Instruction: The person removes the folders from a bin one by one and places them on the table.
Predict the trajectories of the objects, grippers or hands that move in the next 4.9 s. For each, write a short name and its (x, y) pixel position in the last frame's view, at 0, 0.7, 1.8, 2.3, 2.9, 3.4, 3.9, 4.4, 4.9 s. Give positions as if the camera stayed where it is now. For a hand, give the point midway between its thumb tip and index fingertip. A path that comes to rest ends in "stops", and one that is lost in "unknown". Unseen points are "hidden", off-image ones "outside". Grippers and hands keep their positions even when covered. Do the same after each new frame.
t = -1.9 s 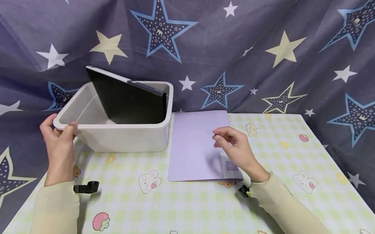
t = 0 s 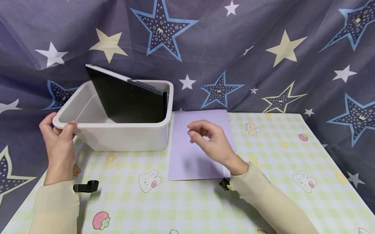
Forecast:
black folder: (130, 101) (130, 101) (130, 101) (129, 102) (126, 103) (122, 105) (119, 107) stops
right hand: (185, 130) (174, 115) (159, 97) (153, 95) (145, 100) (132, 104) (120, 105) (117, 103) (114, 103)

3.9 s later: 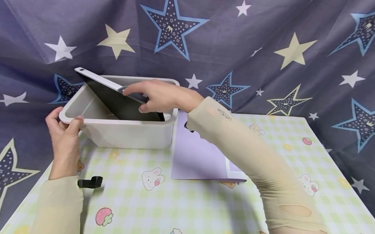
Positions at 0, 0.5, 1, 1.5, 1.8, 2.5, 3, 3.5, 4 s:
black folder: (126, 105) (126, 105) (125, 104) (125, 103) (125, 99) (124, 90) (121, 82) (118, 72) (111, 65)
right hand: (129, 102) (125, 101) (122, 100) (125, 97) (126, 90) (129, 82) (128, 70) (129, 57) (129, 43)

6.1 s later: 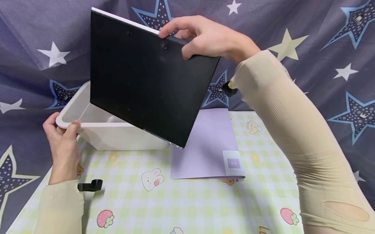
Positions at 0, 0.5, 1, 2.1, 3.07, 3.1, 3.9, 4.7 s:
black folder: (148, 79) (153, 81) (157, 84) (169, 95) (181, 100) (181, 101) (192, 105) (212, 109)
right hand: (169, 45) (177, 50) (183, 56) (201, 75) (218, 87) (218, 88) (230, 97) (250, 104)

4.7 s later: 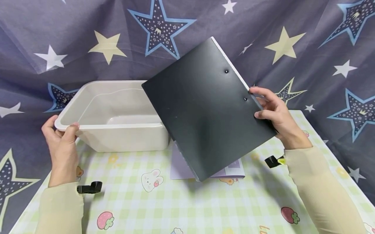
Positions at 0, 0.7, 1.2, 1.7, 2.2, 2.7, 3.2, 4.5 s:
black folder: (209, 109) (224, 112) (237, 110) (244, 112) (252, 112) (256, 113) (261, 116) (267, 119)
right hand: (247, 103) (263, 109) (274, 111) (283, 115) (290, 117) (293, 117) (297, 120) (300, 121)

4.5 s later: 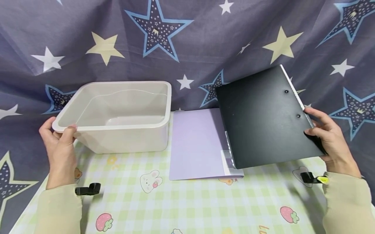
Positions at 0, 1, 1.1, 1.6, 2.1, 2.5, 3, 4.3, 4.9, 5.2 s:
black folder: (265, 119) (268, 122) (269, 123) (271, 125) (272, 126) (273, 128) (273, 131) (273, 134) stops
right hand: (298, 120) (299, 122) (299, 122) (302, 123) (302, 123) (302, 124) (302, 126) (299, 131) (295, 134) (295, 136)

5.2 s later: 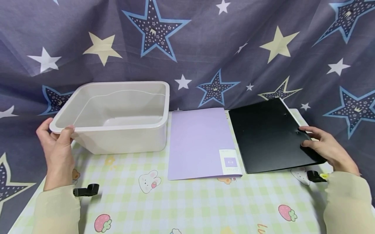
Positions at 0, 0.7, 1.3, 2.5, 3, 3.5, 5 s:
left hand: (61, 123) (59, 123) (59, 123) (60, 123) (60, 123) (60, 123) (52, 122)
right hand: (293, 135) (291, 138) (290, 139) (289, 143) (289, 144) (290, 145) (282, 128)

